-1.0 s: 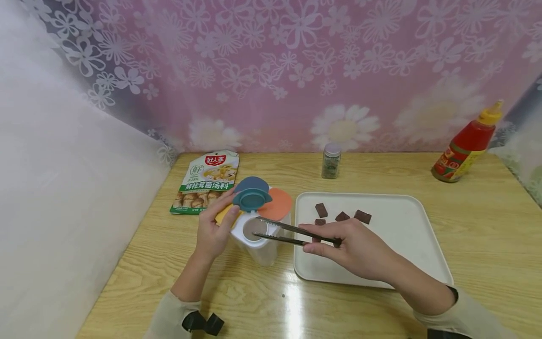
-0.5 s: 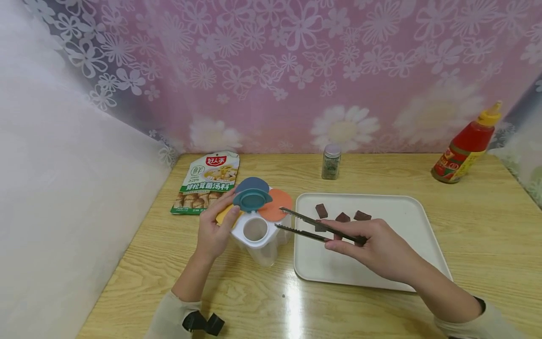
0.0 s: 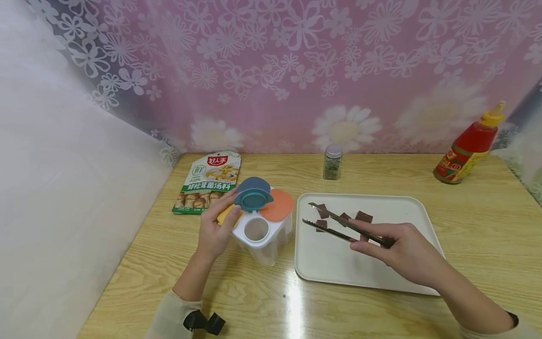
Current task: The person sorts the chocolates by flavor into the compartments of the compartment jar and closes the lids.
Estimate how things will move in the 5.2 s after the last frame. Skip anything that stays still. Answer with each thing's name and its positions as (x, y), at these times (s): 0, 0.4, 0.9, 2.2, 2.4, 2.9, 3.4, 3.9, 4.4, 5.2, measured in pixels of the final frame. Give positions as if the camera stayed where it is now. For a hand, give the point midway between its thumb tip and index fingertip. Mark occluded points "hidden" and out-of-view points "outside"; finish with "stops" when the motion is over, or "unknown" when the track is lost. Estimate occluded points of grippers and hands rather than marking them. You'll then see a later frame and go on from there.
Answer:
metal tongs: (357, 231) (375, 230) (390, 230) (392, 231) (392, 231) (392, 229) (385, 226) (363, 222) (319, 228) (308, 233)
dark chocolate piece: (364, 218) (364, 218) (364, 218) (366, 216) (367, 216) (365, 214) (353, 210) (325, 206) (281, 215) hidden
right hand: (356, 234) (374, 233) (390, 233) (397, 232) (397, 232) (399, 233) (392, 231) (368, 226) (325, 233) (311, 238)

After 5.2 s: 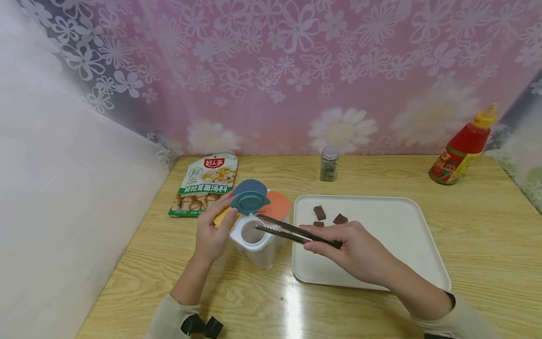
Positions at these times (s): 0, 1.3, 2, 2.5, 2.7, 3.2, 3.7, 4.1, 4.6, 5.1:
metal tongs: (305, 235) (357, 229) (367, 230) (369, 230) (369, 231) (369, 231) (369, 230) (366, 229) (359, 230) (343, 229)
dark chocolate piece: (340, 219) (340, 219) (340, 219) (341, 220) (341, 220) (341, 219) (341, 219) (337, 216) (324, 216) (303, 216)
right hand: (308, 240) (361, 233) (370, 232) (371, 232) (371, 233) (371, 233) (372, 232) (370, 233) (363, 234) (346, 233)

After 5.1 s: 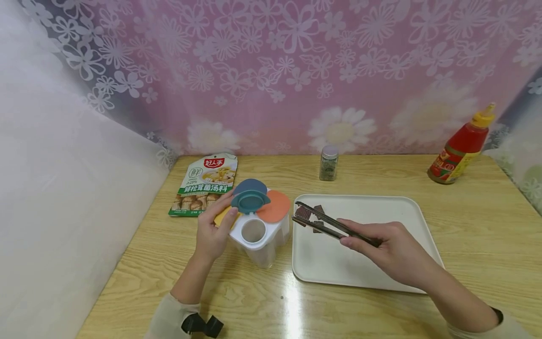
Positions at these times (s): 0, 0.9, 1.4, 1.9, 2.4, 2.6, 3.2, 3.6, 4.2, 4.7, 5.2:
metal tongs: (343, 228) (298, 232) (321, 229) (345, 226) (349, 227) (350, 228) (352, 229) (352, 232) (350, 231) (352, 226) (351, 222)
dark chocolate piece: (302, 215) (255, 234) hidden hidden hidden hidden hidden hidden hidden hidden hidden
dark chocolate piece: (318, 227) (318, 227) (318, 227) (318, 227) (318, 227) (318, 227) (318, 227) (318, 227) (320, 224) (318, 214) (315, 209)
right hand: (346, 232) (300, 239) (322, 234) (345, 231) (349, 232) (351, 233) (353, 234) (352, 236) (352, 235) (353, 229) (353, 225)

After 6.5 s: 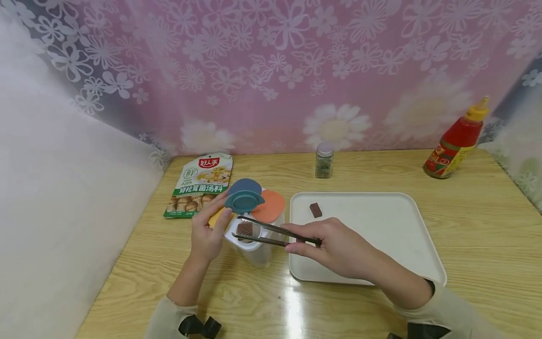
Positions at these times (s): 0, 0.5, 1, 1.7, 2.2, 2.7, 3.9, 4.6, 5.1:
metal tongs: (288, 234) (305, 230) (335, 223) (344, 219) (344, 216) (344, 218) (351, 221) (310, 228) (295, 230)
dark chocolate piece: (316, 210) (316, 210) (316, 210) (316, 210) (316, 210) (315, 209) (312, 204) (265, 220) (252, 235)
right hand: (290, 239) (305, 240) (334, 227) (344, 222) (344, 219) (346, 219) (353, 223) (312, 233) (293, 237)

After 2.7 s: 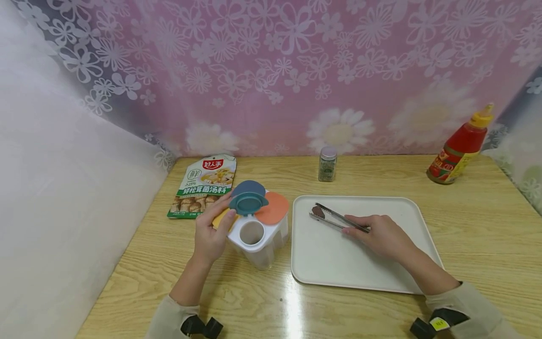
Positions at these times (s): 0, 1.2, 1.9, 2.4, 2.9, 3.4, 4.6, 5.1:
metal tongs: (347, 221) (355, 224) (315, 231) (300, 233) (325, 238) (367, 236) (457, 250) (462, 253)
teal flip lid of the compartment jar: (248, 202) (248, 202) (248, 202) (248, 202) (248, 202) (248, 202) (252, 229) (251, 232)
dark chocolate piece: (318, 212) (315, 206) (269, 222) (255, 237) (255, 237) (255, 237) hidden hidden
right hand: (349, 223) (356, 226) (316, 235) (297, 238) (323, 243) (365, 238) (450, 236) (457, 241)

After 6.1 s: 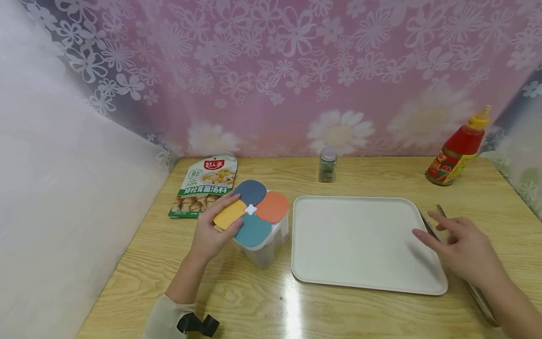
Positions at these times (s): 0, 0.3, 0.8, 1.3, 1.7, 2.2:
right hand: (426, 223) (402, 218) (361, 215) (307, 211) (276, 209) (269, 211)

